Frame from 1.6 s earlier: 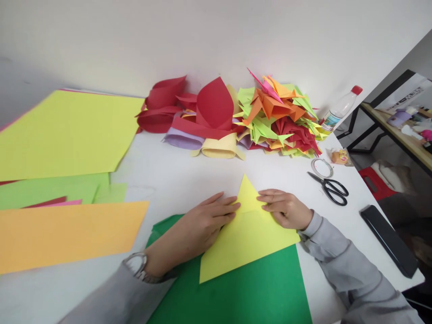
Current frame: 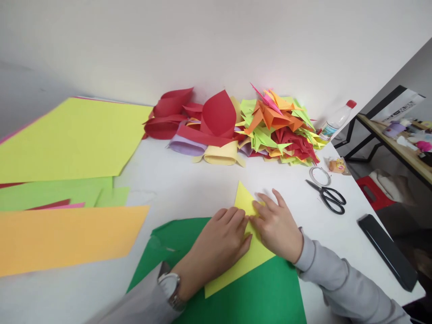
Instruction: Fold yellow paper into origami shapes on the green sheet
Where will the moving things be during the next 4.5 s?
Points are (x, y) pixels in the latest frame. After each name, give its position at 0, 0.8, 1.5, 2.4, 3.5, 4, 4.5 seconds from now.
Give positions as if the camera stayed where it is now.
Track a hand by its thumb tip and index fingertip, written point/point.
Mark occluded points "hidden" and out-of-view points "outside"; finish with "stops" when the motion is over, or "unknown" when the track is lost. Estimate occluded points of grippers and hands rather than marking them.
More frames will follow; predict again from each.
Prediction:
folded yellow paper: (252, 247) (246, 241) (245, 240) (244, 240) (250, 242) (250, 248) (248, 248)
left hand: (249, 232)/(247, 225) (235, 227)/(241, 228) (236, 228)/(242, 228) (225, 228)/(234, 229) (244, 219)/(234, 212) (254, 227)/(249, 214) (256, 227)/(256, 216)
right hand: (252, 219)/(255, 223) (269, 212)/(256, 219) (257, 225)/(253, 221) (264, 220)/(263, 227) (268, 210)/(262, 199) (253, 233)/(248, 221) (250, 233)/(247, 222)

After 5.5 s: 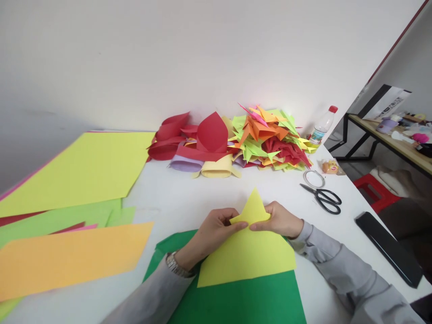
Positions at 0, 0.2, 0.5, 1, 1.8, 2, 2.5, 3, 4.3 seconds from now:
folded yellow paper: (248, 248) (249, 249) (249, 255) (249, 248) (251, 264) (249, 264) (248, 261) (247, 257) (247, 237)
left hand: (250, 225)/(240, 229) (251, 225)/(239, 230) (252, 229)/(239, 231) (248, 218)/(234, 231) (251, 224)/(245, 229) (252, 224)/(247, 226) (252, 223)/(248, 223) (251, 220)/(247, 225) (244, 215)/(232, 218)
right hand: (250, 232)/(246, 225) (248, 233)/(245, 227) (248, 234)/(246, 229) (250, 222)/(249, 228) (247, 225)/(258, 238) (246, 225)/(258, 237) (248, 223)/(257, 237) (250, 221)/(255, 230) (257, 210)/(264, 212)

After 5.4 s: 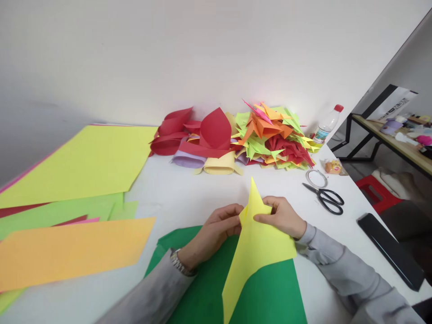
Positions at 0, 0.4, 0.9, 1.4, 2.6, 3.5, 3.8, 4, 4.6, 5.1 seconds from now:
folded yellow paper: (257, 241) (249, 250) (251, 215) (250, 207) stops
left hand: (246, 217)/(246, 221) (239, 204)/(254, 210) (235, 200)/(232, 194) (228, 205)/(215, 194) (238, 210)/(238, 205) (254, 236)/(249, 213) (257, 235)/(248, 212) stops
right hand: (253, 219)/(254, 212) (257, 223)/(256, 212) (261, 215)/(257, 203) (261, 238)/(247, 230) (263, 201)/(268, 183) (267, 198)/(270, 183) (266, 197)/(271, 183) (266, 197)/(269, 184) (266, 196)/(262, 187) (269, 197)/(264, 190)

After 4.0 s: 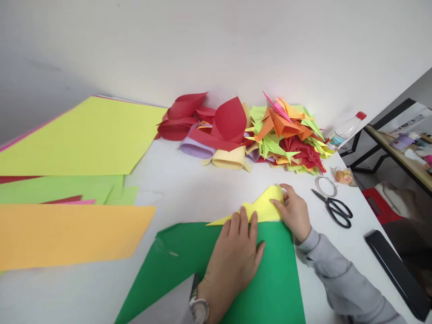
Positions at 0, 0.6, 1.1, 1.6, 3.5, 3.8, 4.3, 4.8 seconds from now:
right hand: (274, 199)/(278, 186) (274, 198)/(270, 188) (277, 200)/(272, 192) (277, 199)/(272, 193) (281, 205)/(268, 191) (281, 204)/(269, 191) (278, 205)/(269, 190) (263, 209)/(267, 190)

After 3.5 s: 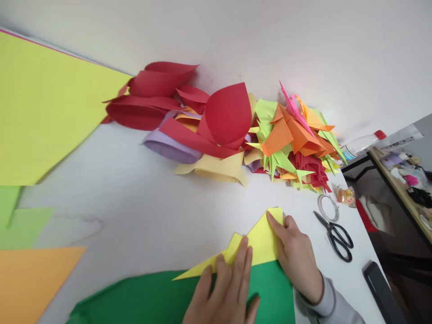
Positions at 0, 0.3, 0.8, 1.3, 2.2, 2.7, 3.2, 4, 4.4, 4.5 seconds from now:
left hand: (255, 291)/(249, 249) (256, 290)/(249, 250) (262, 294)/(252, 252) (265, 294)/(252, 250) outside/(255, 262) (245, 311)/(253, 261) (241, 309)/(253, 262) (239, 314)/(250, 268) (238, 291)/(249, 274) (237, 287)/(248, 274)
right hand: (282, 233)/(267, 212) (282, 232)/(267, 212) (278, 233)/(267, 212) (261, 242)/(266, 213) (256, 253)/(267, 213) (271, 254)/(267, 214) (291, 242)/(279, 209) (262, 274)/(255, 264) (253, 292)/(249, 269) (251, 292)/(248, 270)

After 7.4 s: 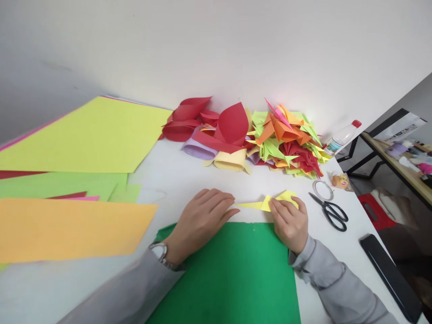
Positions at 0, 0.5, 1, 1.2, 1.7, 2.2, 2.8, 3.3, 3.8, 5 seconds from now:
folded yellow paper: (265, 204) (264, 205) (264, 206) (265, 211) (266, 222) (259, 224) (262, 226) (257, 242) (254, 249) (248, 259)
left hand: (237, 207)/(234, 207) (235, 207)/(236, 209) (230, 212)/(234, 217) (232, 227)/(247, 214) (261, 237)/(249, 241) (257, 236)/(237, 237) (256, 242)/(236, 242) (258, 240)/(245, 249) (257, 238)/(245, 248) (258, 233)/(246, 249)
right hand: (277, 212)/(266, 205) (278, 211)/(266, 206) (275, 212)/(266, 207) (274, 224)/(263, 217) (265, 244)/(254, 236) (277, 221)/(266, 209) (271, 215)/(267, 214) (266, 215)/(265, 220) (265, 215)/(267, 220) (258, 227)/(263, 225)

